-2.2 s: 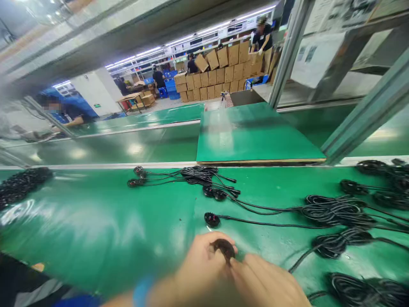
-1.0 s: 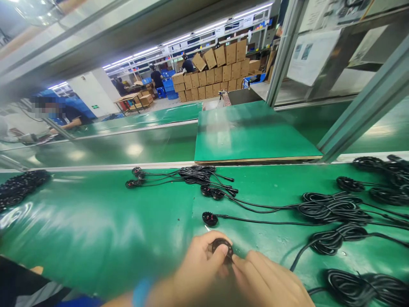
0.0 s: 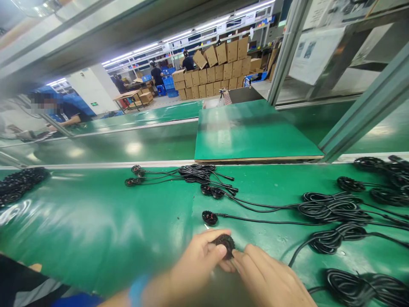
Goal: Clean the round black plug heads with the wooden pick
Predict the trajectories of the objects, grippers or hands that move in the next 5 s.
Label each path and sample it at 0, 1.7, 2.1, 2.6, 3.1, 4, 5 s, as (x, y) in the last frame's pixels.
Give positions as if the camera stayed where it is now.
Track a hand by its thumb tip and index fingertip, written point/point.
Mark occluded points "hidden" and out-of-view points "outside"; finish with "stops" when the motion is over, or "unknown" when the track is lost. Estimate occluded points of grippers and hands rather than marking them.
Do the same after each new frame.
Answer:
round black plug head with cable: (224, 246) (219, 249) (220, 250) (219, 249) (219, 249) (224, 259) (230, 250)
thin wooden pick: (207, 227) (207, 227) (207, 227) (207, 227) (207, 227) (207, 227) (240, 225)
left hand: (231, 247)/(233, 233) (231, 253)/(227, 246) (230, 256)/(226, 248) (226, 255)/(226, 247) (229, 254)/(226, 246) (234, 271)/(233, 270) (240, 272)/(235, 239)
right hand: (246, 266)/(237, 265) (237, 260)/(232, 267) (238, 263)/(230, 264) unknown

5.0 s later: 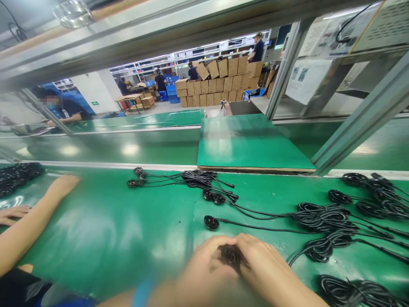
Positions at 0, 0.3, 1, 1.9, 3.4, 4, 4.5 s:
round black plug head with cable: (231, 255) (225, 245) stops
thin wooden pick: (241, 230) (253, 230) (247, 240) (245, 239) (245, 247) (254, 242) (257, 228)
left hand: (242, 275)/(237, 244) (238, 263)/(228, 235) (238, 266)/(231, 239) (239, 260)/(231, 235) (241, 267)/(238, 239) (238, 261)/(230, 233) (239, 261)/(231, 235)
right hand: (246, 256)/(236, 255) (257, 239)/(257, 245) (242, 243)/(238, 243) (240, 242)/(233, 243) (238, 248)/(232, 256) (247, 244)/(241, 245) (251, 232)/(246, 231)

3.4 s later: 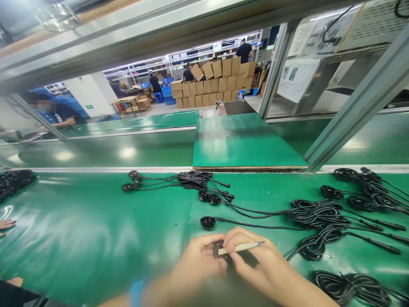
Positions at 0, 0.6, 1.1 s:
thin wooden pick: (240, 247) (248, 242) (252, 228)
left hand: (236, 267)/(234, 239) (233, 262)/(226, 233) (234, 262)/(227, 236)
right hand: (233, 249)/(228, 257) (242, 244)/(236, 246) (245, 232)/(240, 231)

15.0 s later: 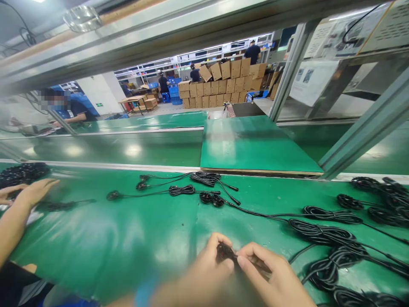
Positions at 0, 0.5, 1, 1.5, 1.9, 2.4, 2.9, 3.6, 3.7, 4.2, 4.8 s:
round black plug head with cable: (226, 253) (229, 264) (228, 246) (235, 253) (235, 250) (233, 249) (235, 250) (236, 252) stops
thin wooden pick: (238, 257) (238, 257) (248, 253) (260, 249) (270, 245) (262, 250) (251, 246) (258, 256) (258, 251) (257, 248) (257, 253)
left hand: (235, 266)/(231, 250) (236, 275)/(234, 271) (241, 263)/(232, 238) (243, 271)/(237, 237) (243, 264)/(239, 236) (247, 271)/(236, 239) (247, 270)/(244, 242) (243, 270)/(244, 242) stops
right hand: (239, 254)/(239, 269) (252, 271)/(243, 278) (241, 253)/(243, 269) (254, 258)/(250, 260) (267, 245)/(260, 242) (255, 250)/(249, 249) (250, 246)/(243, 254) (253, 255)/(249, 264) (252, 250)/(250, 260) (251, 248)/(251, 258) (250, 252)/(246, 258)

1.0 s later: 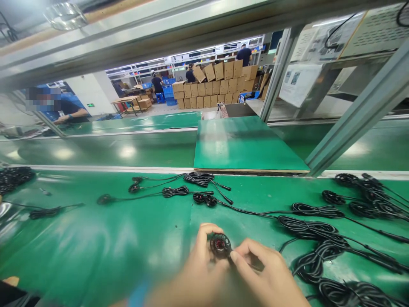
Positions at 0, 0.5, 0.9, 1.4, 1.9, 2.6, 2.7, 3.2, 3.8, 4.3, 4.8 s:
round black plug head with cable: (220, 246) (227, 252) (227, 248) (226, 247) (227, 249) (228, 251) (229, 251) (228, 250) (228, 252) (223, 248) (222, 247)
thin wooden pick: (239, 251) (250, 246) (259, 242) (252, 248) (242, 244) (248, 253) (248, 249) (248, 246) (248, 250) stops
left hand: (233, 261)/(224, 237) (235, 270)/(230, 236) (234, 263)/(231, 234) (238, 269)/(229, 237) (238, 268)/(236, 241) (234, 268)/(236, 240) (234, 268)/(235, 239) (233, 265)/(233, 236) (233, 268)/(235, 238) (240, 258)/(231, 238) (238, 259)/(230, 237)
right hand: (233, 252)/(235, 267) (247, 256)/(242, 258) (257, 243)/(250, 240) (246, 248)/(240, 247) (241, 245)/(234, 253) (243, 253)/(240, 262) (243, 248)/(241, 258) (242, 246)/(242, 256) (242, 250)/(237, 256) (241, 245)/(237, 252) (240, 249)/(234, 248)

